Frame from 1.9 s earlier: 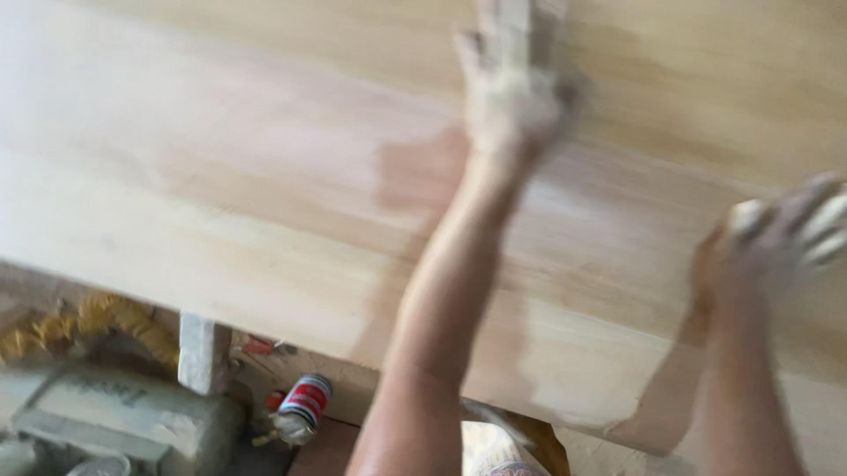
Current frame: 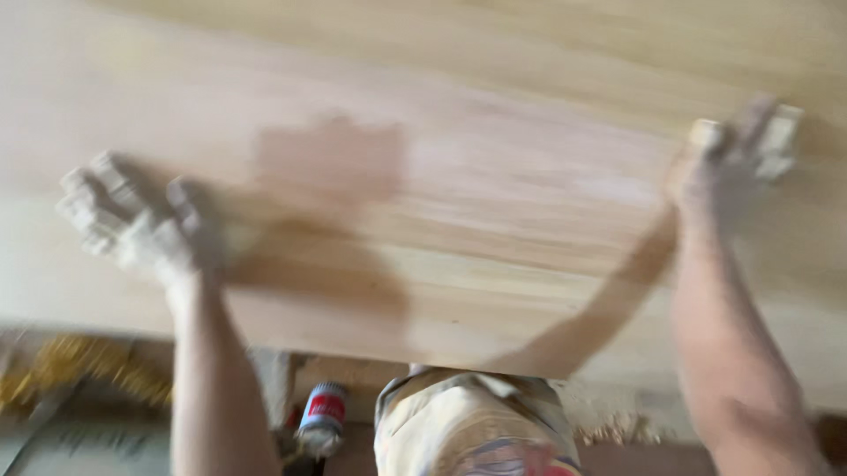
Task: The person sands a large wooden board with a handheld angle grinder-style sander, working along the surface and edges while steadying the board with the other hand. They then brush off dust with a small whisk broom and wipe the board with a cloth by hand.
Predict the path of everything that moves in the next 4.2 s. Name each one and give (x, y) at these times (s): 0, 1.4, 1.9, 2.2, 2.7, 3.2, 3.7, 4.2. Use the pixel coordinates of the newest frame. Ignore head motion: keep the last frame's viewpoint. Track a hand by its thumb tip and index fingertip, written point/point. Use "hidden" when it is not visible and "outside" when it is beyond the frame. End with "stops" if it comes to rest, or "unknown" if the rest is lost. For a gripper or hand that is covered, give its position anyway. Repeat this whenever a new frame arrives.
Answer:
left hand: (175, 176)/(98, 160) (357, 129)/(310, 84) (208, 51)/outside unknown
right hand: (696, 139)/(753, 107) (700, 124)/(716, 122) (711, 125)/(732, 119) (722, 134)/(747, 125) (708, 119)/(769, 96) (700, 121)/(761, 99) (698, 134)/(752, 112) (685, 135)/(741, 110)

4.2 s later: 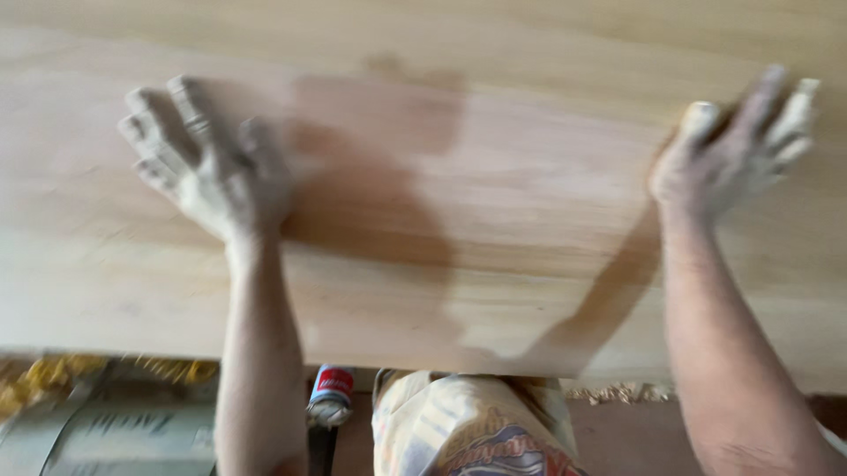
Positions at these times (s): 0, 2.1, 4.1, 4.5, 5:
right hand: (696, 113)/(772, 78) (758, 161)/(809, 101) outside outside (577, 330)/(601, 299)

